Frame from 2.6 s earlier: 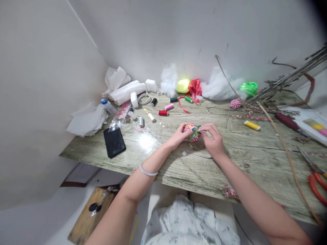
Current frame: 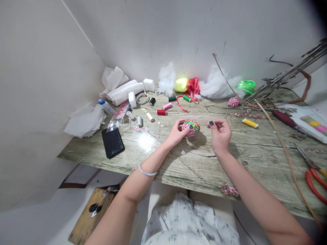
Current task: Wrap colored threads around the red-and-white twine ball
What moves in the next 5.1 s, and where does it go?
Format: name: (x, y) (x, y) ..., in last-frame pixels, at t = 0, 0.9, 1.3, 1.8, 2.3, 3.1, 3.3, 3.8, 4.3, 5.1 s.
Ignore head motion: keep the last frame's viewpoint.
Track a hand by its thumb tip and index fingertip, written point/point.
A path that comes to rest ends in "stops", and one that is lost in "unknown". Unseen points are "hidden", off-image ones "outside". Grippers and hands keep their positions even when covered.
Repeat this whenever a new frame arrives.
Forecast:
red-and-white twine ball with green and yellow threads: (191, 129) (192, 126) (194, 136) stops
left hand: (190, 128)/(188, 121) (193, 130)/(190, 119) (194, 136)/(191, 127) (194, 141)/(192, 130) stops
right hand: (210, 122)/(213, 124) (202, 132)/(203, 132) (207, 135)/(207, 135) (202, 141)/(203, 141) stops

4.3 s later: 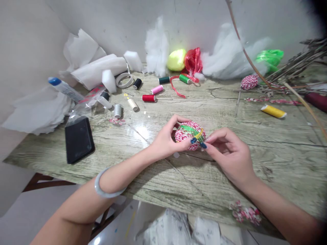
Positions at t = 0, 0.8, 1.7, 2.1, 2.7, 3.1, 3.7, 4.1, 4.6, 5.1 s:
red-and-white twine ball with green and yellow threads: (190, 135) (190, 135) (192, 135) (193, 133) (193, 134) (193, 131) (194, 145) (193, 153) stops
left hand: (193, 142)/(189, 124) (192, 141)/(189, 124) (193, 143)/(191, 123) (193, 143)/(193, 121) (193, 139)/(192, 121) (193, 137)/(191, 120) (196, 137)/(194, 134) (196, 140)/(190, 144) (197, 143)/(190, 145) (199, 143)/(193, 144)
right hand: (203, 144)/(208, 145) (204, 144)/(208, 144) (205, 145)/(209, 146) (206, 146)/(209, 146) (212, 132)/(214, 133) (217, 128)/(218, 129) (215, 137)/(210, 136) (211, 147)/(204, 145) (208, 148)/(202, 145) (211, 146)/(205, 143)

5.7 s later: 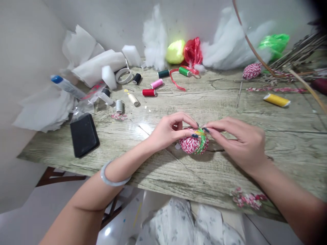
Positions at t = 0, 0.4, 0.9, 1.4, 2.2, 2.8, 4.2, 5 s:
red-and-white twine ball with green and yellow threads: (194, 142) (194, 141) (195, 141) (194, 141) (195, 142) (194, 143) (202, 136) (196, 140)
left hand: (198, 133)/(196, 129) (199, 131)/(198, 133) (199, 131)/(197, 132) (198, 132)/(198, 133) (200, 134)/(199, 134) (199, 133)/(197, 135) (189, 117)/(186, 123) (195, 124)/(190, 130)
right hand: (210, 130)/(206, 131) (211, 129)/(206, 129) (209, 128)/(209, 130) (207, 131)/(207, 132) (205, 131)/(206, 133) (205, 132)/(206, 135) (210, 136)/(210, 137) (209, 139)/(209, 142)

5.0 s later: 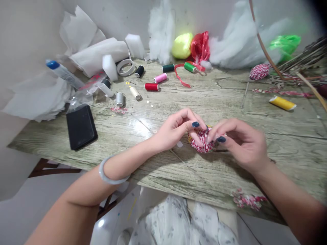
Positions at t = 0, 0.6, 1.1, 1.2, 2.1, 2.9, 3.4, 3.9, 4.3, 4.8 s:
left hand: (202, 122)/(196, 128) (210, 133)/(204, 137) (210, 132)/(196, 123) (211, 133)/(196, 123) (212, 132)/(203, 134) (207, 131)/(203, 135) (205, 131)/(203, 133) stops
right hand: (216, 138)/(216, 142) (214, 131)/(218, 133) (209, 134)/(206, 129) (209, 134)/(206, 132) (212, 128)/(213, 129) (214, 129)/(216, 134) (212, 132)/(215, 134) stops

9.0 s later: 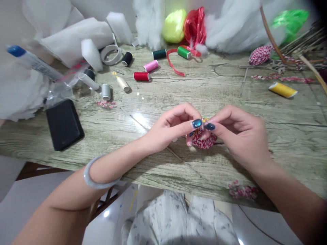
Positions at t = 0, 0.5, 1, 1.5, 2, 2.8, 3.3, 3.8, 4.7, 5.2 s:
left hand: (201, 125)/(199, 129) (200, 126)/(198, 129) (205, 130)/(202, 133) (204, 129)/(198, 133) (205, 129)/(198, 132) (206, 140)/(204, 136) (206, 133)/(207, 133) (218, 125)/(218, 130) (229, 130)/(218, 118) (230, 130)/(214, 113)
right hand: (206, 128)/(209, 131) (206, 128)/(209, 130) (211, 119)/(210, 118) (204, 129)/(204, 124) (207, 117)/(208, 125) (207, 111)/(207, 117) (204, 113)/(204, 116) (242, 92)/(245, 93) (225, 123)/(228, 125) (221, 127)/(218, 121)

